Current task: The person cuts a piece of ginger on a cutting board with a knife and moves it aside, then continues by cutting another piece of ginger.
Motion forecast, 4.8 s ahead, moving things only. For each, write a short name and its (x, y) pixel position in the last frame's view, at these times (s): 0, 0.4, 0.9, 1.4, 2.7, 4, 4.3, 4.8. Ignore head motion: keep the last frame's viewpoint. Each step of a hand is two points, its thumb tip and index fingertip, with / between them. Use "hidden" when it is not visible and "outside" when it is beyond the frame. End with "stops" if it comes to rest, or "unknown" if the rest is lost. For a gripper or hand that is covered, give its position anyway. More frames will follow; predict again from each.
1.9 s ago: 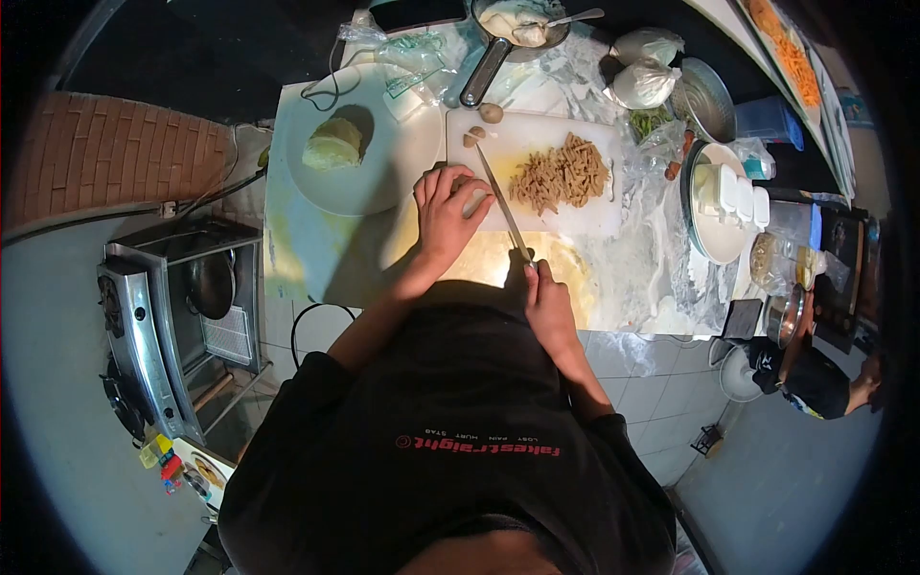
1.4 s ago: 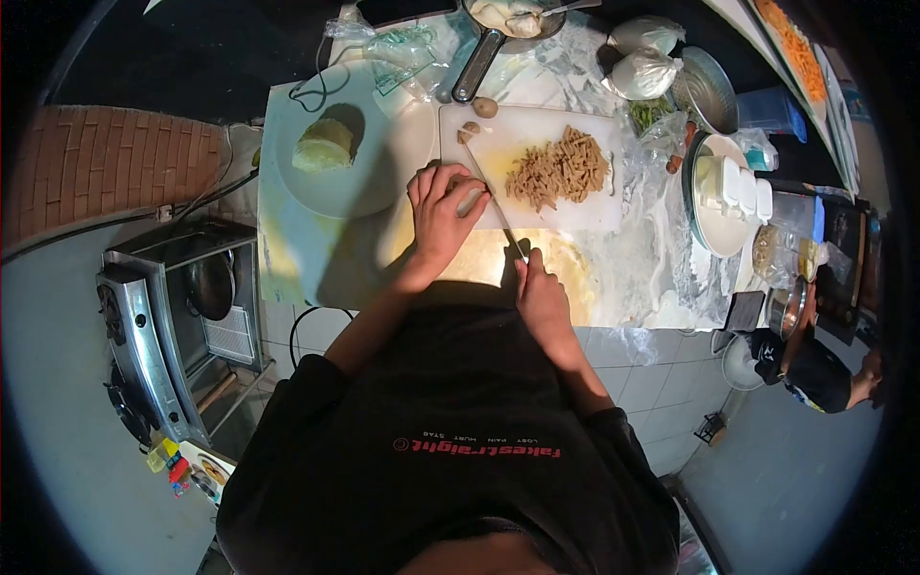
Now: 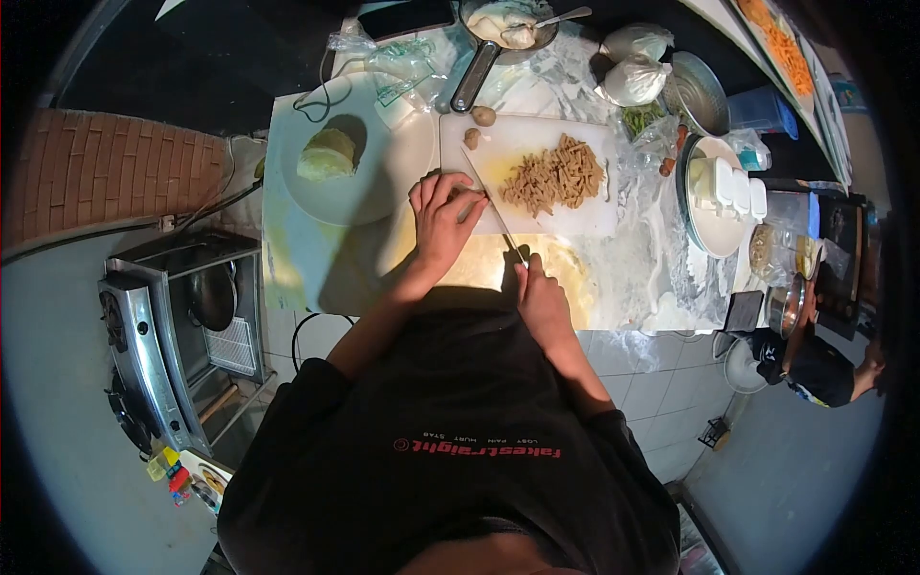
long kitchen knife: (500, 223) (514, 215) (499, 226) (508, 221) (505, 221) (511, 232) stops
left hand: (484, 205)/(479, 201) (485, 203)/(482, 197) (464, 205)/(458, 191) (475, 205)/(474, 192) (484, 200)/(481, 196) (489, 205)/(487, 198) (488, 198)/(484, 192) (471, 193)/(472, 185)
right hand: (519, 266)/(530, 265) (533, 270)/(543, 275) (525, 276)/(535, 281) (530, 275)/(536, 278) (525, 270)/(532, 277) (534, 278)/(535, 280) (544, 292)/(546, 298) (542, 289)/(544, 294)

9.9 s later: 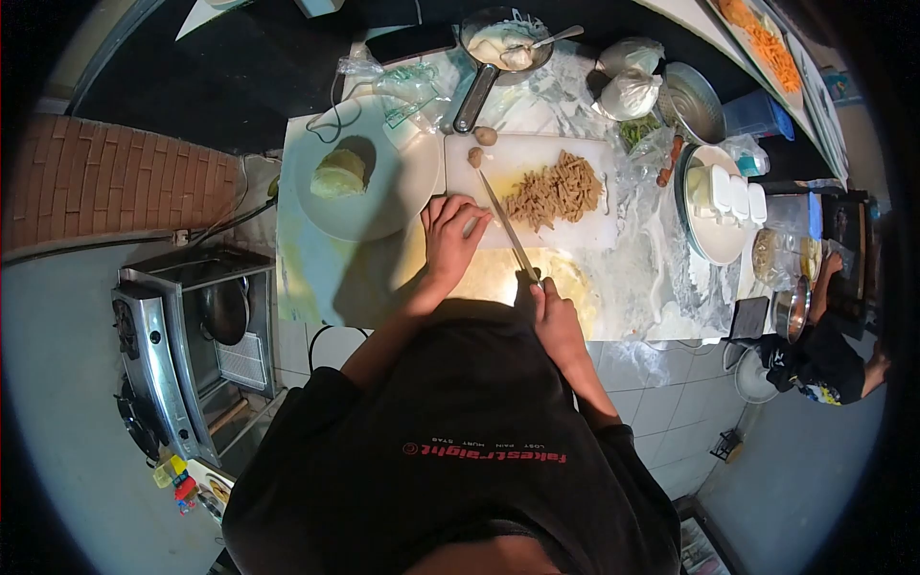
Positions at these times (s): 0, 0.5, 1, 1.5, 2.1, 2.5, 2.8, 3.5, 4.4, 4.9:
long kitchen knife: (513, 239) (507, 242) (511, 240) (520, 238) (509, 254) (498, 252) (498, 253) (502, 247) (492, 243) (492, 242)
left hand: (487, 220)/(482, 216) (487, 220)/(483, 217) (485, 219)/(481, 215) (485, 220)/(480, 218) (453, 221)/(455, 208) (466, 223)/(466, 211) (460, 225)/(466, 220) (472, 224)/(472, 215) stops
right hand: (534, 289)/(542, 292) (526, 290)/(537, 288) (532, 281)/(531, 279) (539, 293)/(552, 298) (526, 303)/(532, 309) (513, 303)/(519, 311) (515, 303)/(517, 308) (508, 298)/(504, 304) stops

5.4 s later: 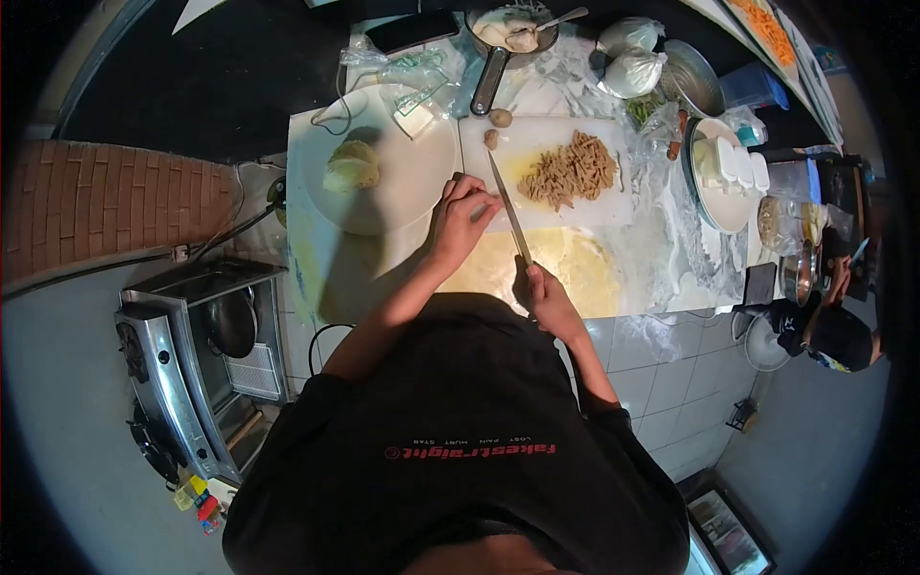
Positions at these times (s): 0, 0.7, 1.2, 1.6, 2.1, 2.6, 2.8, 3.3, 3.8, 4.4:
long kitchen knife: (515, 224) (528, 225) (541, 225) (547, 231) (523, 226) (518, 226) (517, 226) (510, 225) (534, 227) (549, 236)
small brown ginger piece: (499, 201) (501, 205) (521, 202) hidden hidden hidden hidden (500, 208) hidden hidden
left hand: (495, 209)/(494, 202) (496, 209)/(493, 206) (517, 216)/(514, 194) (542, 218)/(540, 190) (496, 212)/(496, 201) (500, 210)/(498, 201) (500, 210)/(498, 200) (499, 211)/(495, 206) (500, 210)/(497, 197) (544, 216)/(540, 183)
right hand: (529, 269)/(524, 289) (544, 269)/(562, 278) (557, 272)/(575, 282) (560, 273)/(577, 282) (543, 273)/(540, 281) (536, 272)/(535, 276) (536, 273)/(534, 275) (529, 267)/(537, 272) (551, 273)/(569, 280) (561, 279)/(578, 286)

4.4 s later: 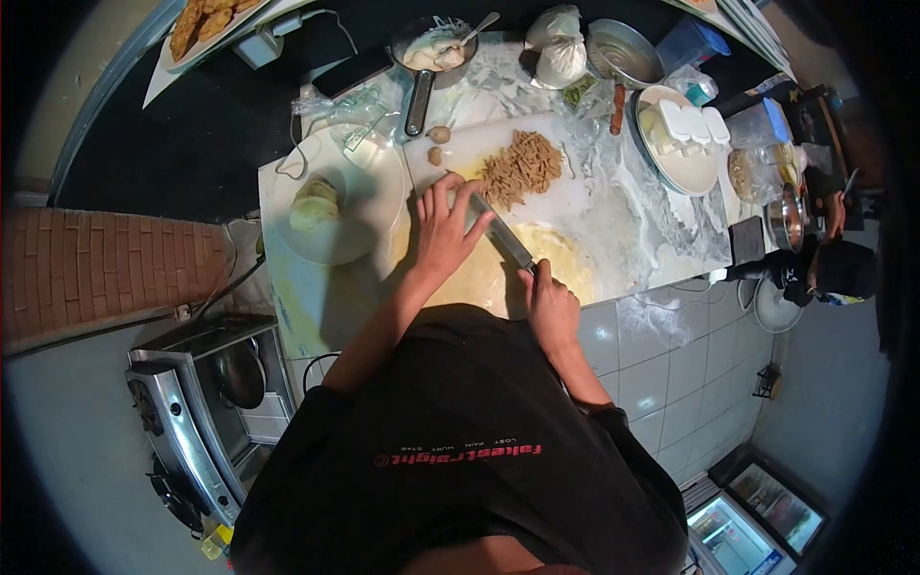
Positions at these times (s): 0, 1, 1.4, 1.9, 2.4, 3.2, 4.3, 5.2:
long kitchen knife: (502, 234) (473, 233) (473, 231) (467, 227) (482, 227) (502, 220) (469, 229) (478, 232)
left hand: (489, 215)/(477, 184) (452, 218)/(447, 210) (452, 218)/(448, 214) (451, 217)/(447, 214) (453, 216)/(446, 214) (464, 223)/(451, 197) (457, 244)/(452, 218) (431, 195)/(426, 180)
right hand: (521, 273)/(541, 278) (497, 271)/(503, 284) (497, 269)/(498, 275) (490, 262)/(505, 264) (512, 266)/(530, 270) (527, 271)/(538, 280) (498, 264)/(506, 266) (517, 273)/(523, 274)

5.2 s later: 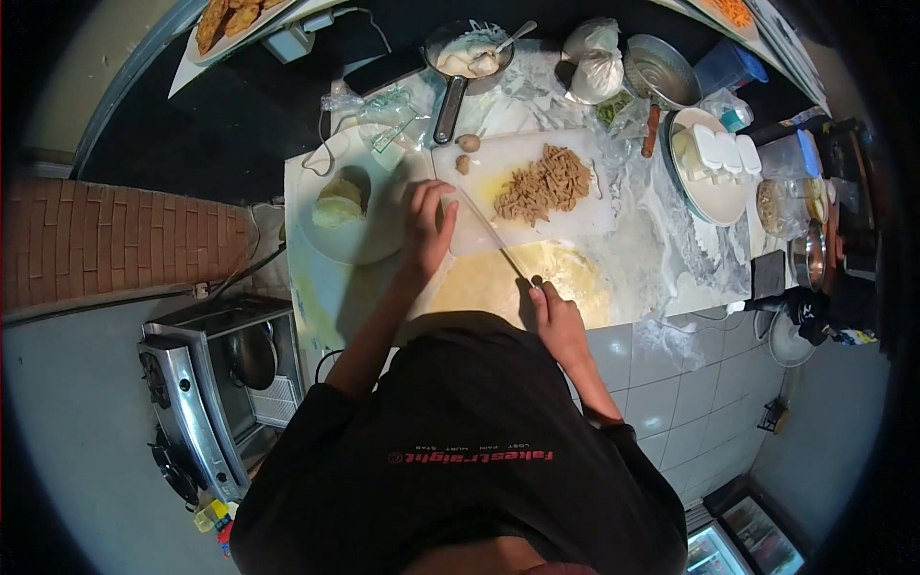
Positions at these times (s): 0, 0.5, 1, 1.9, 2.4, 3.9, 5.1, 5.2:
long kitchen knife: (500, 246) (529, 234) (502, 246) (495, 247) (494, 243) (490, 236) stops
rounded brown ginger piece: (463, 165) (462, 164) (471, 225) stops
left hand: (455, 205)/(451, 190) (467, 174)/(457, 163) (473, 235)/(468, 215) (475, 233)/(469, 225) (473, 231)/(471, 225) stops
right hand: (534, 291)/(541, 292) (551, 283)/(554, 289) (528, 294)/(529, 297) (519, 293)/(524, 303) (518, 286)/(524, 293) (517, 281)/(522, 289) stops

